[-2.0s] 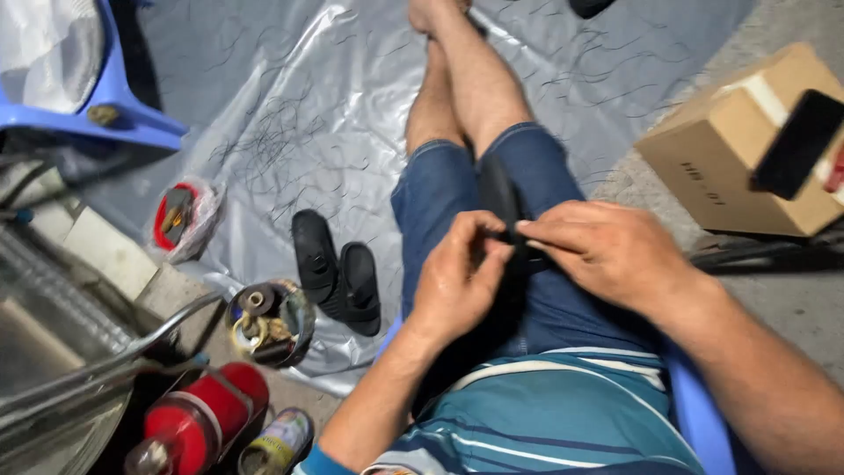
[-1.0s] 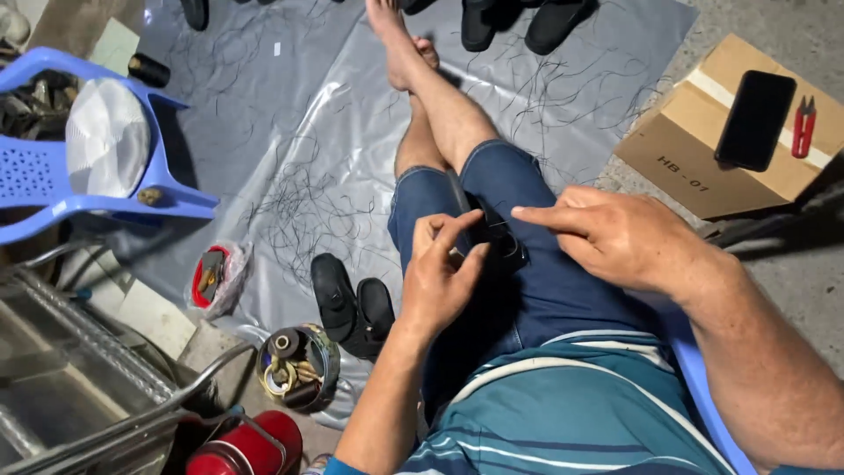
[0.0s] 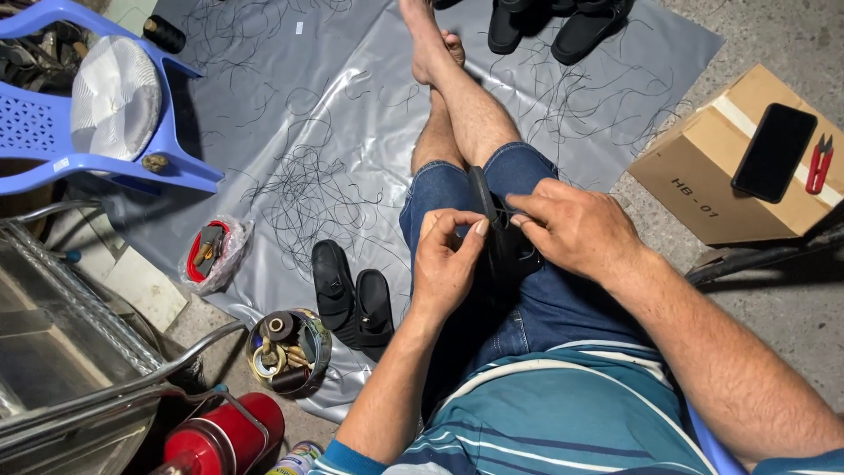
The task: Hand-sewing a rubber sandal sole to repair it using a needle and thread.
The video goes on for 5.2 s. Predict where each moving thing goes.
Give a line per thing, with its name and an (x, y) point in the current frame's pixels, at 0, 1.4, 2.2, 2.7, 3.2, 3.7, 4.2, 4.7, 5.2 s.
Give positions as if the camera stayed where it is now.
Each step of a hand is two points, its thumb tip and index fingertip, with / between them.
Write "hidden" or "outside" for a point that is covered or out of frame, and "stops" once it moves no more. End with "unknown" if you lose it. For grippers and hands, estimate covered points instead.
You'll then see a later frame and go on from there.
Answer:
red thread snips: (819, 165) (819, 165) (819, 165) (809, 168) (799, 150) (587, 189) (544, 222) (506, 222) (528, 219)
black sewing thread: (498, 218) (501, 232) hidden hidden hidden hidden (486, 228) (478, 230) (508, 229)
left hand: (484, 225)/(481, 217) (484, 245)/(475, 221) (343, 229)/(366, 231) unknown
right hand: (519, 218)/(512, 203) (521, 212)/(522, 220) (775, 140)/(787, 127) (789, 180)/(804, 175) (785, 166)/(803, 157) (586, 208)/(582, 171) (538, 238)/(531, 213) (510, 229)/(505, 214) (521, 223)/(516, 207)

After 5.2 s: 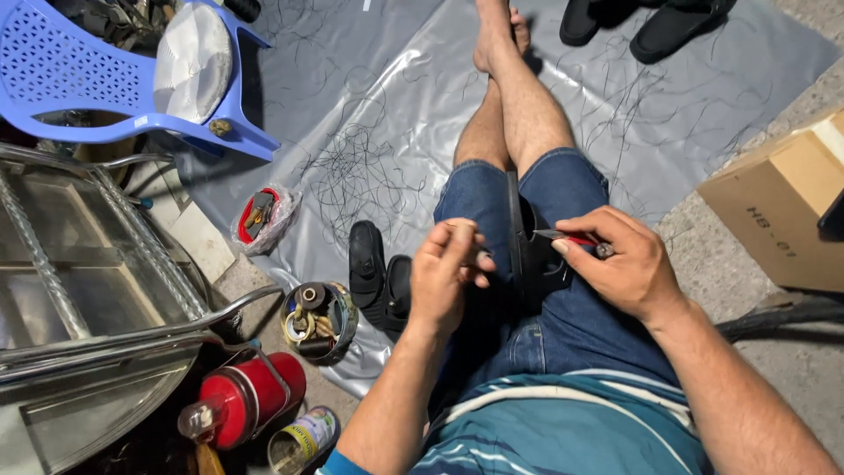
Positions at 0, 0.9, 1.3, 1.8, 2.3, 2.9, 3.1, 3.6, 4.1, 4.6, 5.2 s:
black rubber sandal: (530, 244) (607, 222) (606, 220) (594, 233) (566, 258) (568, 262) (567, 261) (565, 257) (565, 255) (560, 247) (560, 245)
red thread snips: (567, 239) (656, 262) (641, 256) (628, 252) outside outside outside outside outside outside outside
black sewing thread: (544, 246) (607, 253) (606, 250) hidden hidden hidden hidden hidden hidden hidden hidden
left hand: (465, 225)/(477, 226) (586, 259)/(595, 249) (594, 258)/(594, 248) (577, 242)/(583, 237) (540, 208)/(552, 194) (543, 209)/(559, 201) (543, 208)/(560, 200) (543, 213)/(556, 198) (543, 215)/(554, 199) (552, 206)/(558, 184) (563, 206)/(565, 188)
right hand: (559, 241)/(557, 224) (661, 281)/(653, 250) (641, 267)/(637, 239) (633, 255)/(641, 236) outside outside outside outside outside outside outside

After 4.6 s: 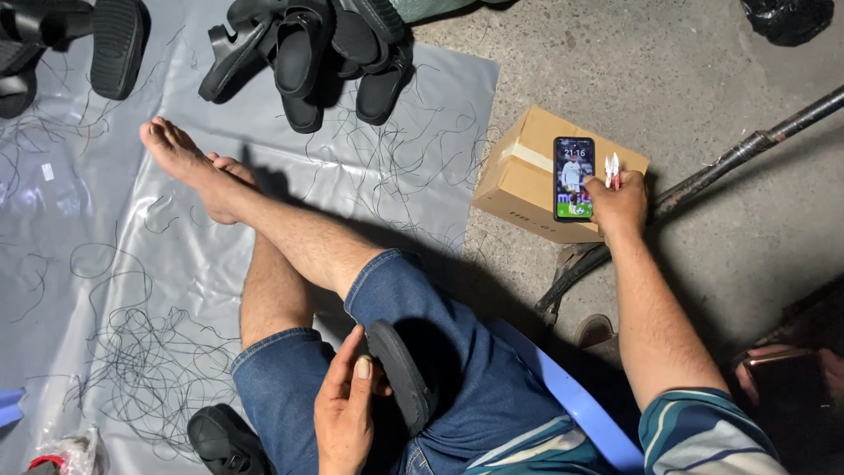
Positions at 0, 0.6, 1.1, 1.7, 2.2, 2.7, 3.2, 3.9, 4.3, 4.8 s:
black rubber sandal: (400, 376) (399, 383) outside (360, 406) (345, 418) (341, 426) (341, 428) (331, 420) (341, 424) (341, 424)
sewing awl needle with brown handle: hidden hidden hidden (409, 419) (428, 400) outside (406, 468) (404, 461) outside outside
left hand: (366, 364)/(360, 329) (374, 371)/(367, 338) outside/(269, 459) outside/(367, 448) outside outside outside outside outside outside
right hand: (589, 178)/(610, 180) (609, 179)/(617, 186) (577, 179)/(572, 196) (379, 442)/(377, 406) (405, 428)/(398, 394) outside (442, 461)/(404, 465) (419, 465)/(405, 459) outside outside

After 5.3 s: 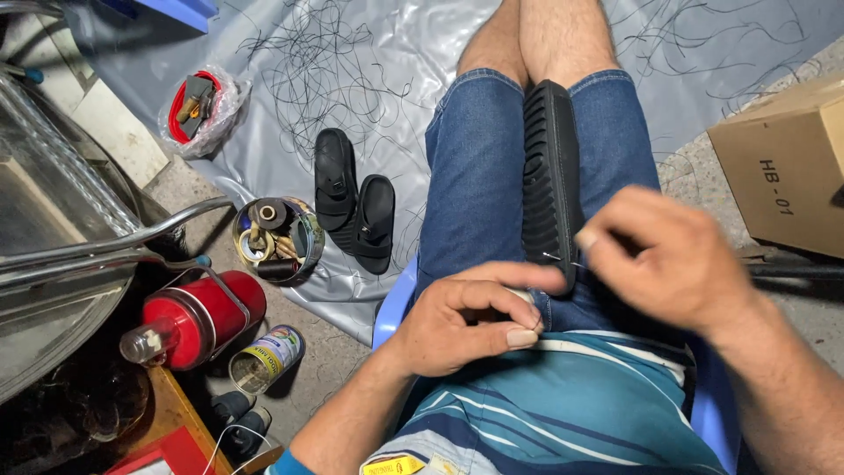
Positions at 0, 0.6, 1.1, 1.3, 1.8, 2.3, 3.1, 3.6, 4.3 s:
black rubber sandal: (551, 185) (552, 189) (547, 192) (547, 192) (547, 192) (547, 192) (535, 202) (541, 208) (549, 201)
sewing awl needle with brown handle: (570, 261) (566, 262) (680, 277) (723, 283) (646, 265) (642, 125) (587, 28) (682, 15) (589, 301)
black sewing thread: (543, 310) (553, 258) hidden hidden hidden hidden hidden hidden hidden
left hand: (530, 336)/(535, 326) (544, 275)/(542, 253) (454, 245)/(473, 201) (327, 215)/(335, 185) outside (375, 248)/(372, 196) (527, 296)/(511, 219) (554, 300)/(525, 216) (546, 308)/(543, 253)
right hand: (589, 234)/(599, 246) (592, 291)/(572, 257) unknown

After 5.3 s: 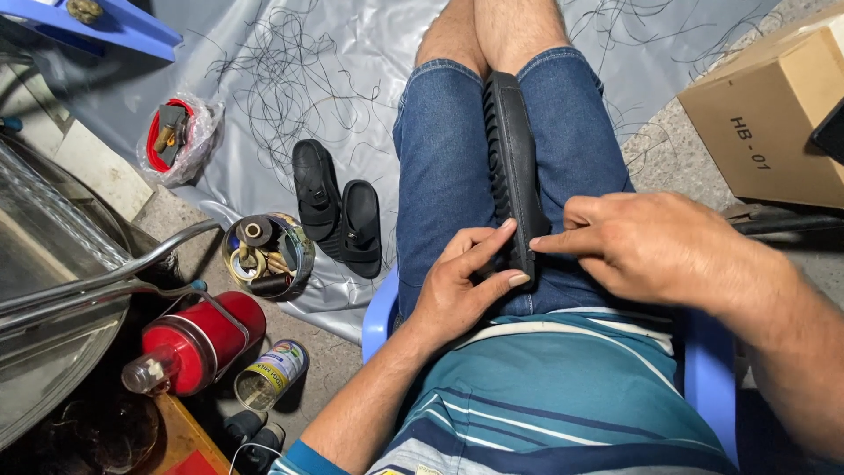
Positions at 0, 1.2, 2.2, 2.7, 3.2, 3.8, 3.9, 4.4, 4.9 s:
black rubber sandal: (514, 178) (503, 163) (513, 170) (513, 170) (513, 170) (513, 170) (504, 172) (502, 178) (497, 169)
sewing awl needle with brown handle: (535, 248) (545, 245) (654, 250) (562, 261) (550, 249) (533, 233) (532, 231) (528, 234) (524, 237)
black sewing thread: hidden (527, 268) (565, 252) (544, 276) (531, 252) (491, 259) (499, 258) (530, 250) hidden
left hand: (519, 279)/(512, 227) (514, 275)/(527, 269) (550, 253)/(555, 241) (534, 284)/(540, 276) (501, 278)/(504, 248) (491, 299)/(482, 237) (504, 284)/(497, 239) (362, 234)/(381, 232) (509, 268)/(495, 212)
right hand: (583, 258)/(531, 245) (570, 255)/(545, 242) (620, 266)/(586, 209) (550, 270)/(557, 276) (634, 208)/(607, 166) (522, 229)/(511, 228) (524, 228)/(513, 229) (580, 243)/(535, 207) (573, 242)/(521, 234)

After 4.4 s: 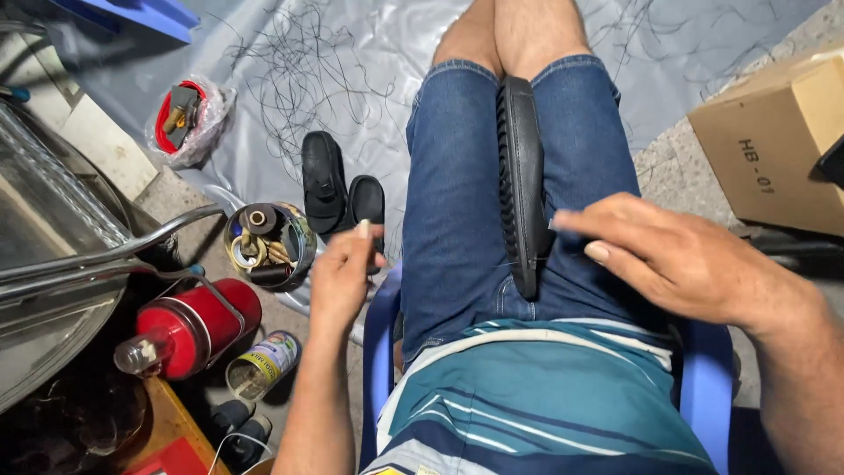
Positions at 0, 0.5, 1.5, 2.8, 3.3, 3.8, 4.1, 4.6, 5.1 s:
black rubber sandal: (524, 187) (520, 178) (525, 168) (528, 181) (520, 177) (521, 192) stops
sewing awl needle with brown handle: (545, 244) (540, 247) (543, 245) (546, 242) (586, 237) (584, 247) (608, 233) (584, 264) hidden
black sewing thread: (543, 260) hidden hidden (528, 247) (559, 237) (548, 255) (547, 262) (544, 279) (542, 292)
left hand: (379, 233)/(397, 231) (524, 277)/(513, 221) (539, 274)/(529, 218) (516, 259)/(526, 223) (550, 270)/(553, 224) (533, 261)/(536, 254) (528, 271)/(535, 262) (527, 280)/(536, 272) (512, 320)/(510, 283)
right hand: (597, 256)/(555, 218) (588, 255)/(537, 243) (569, 247)/(541, 241) (571, 256)/(545, 240) (637, 250)/(580, 230) (566, 254)/(565, 259) (575, 251)/(568, 253) (552, 284)/(552, 286) (548, 55)/(552, 65)

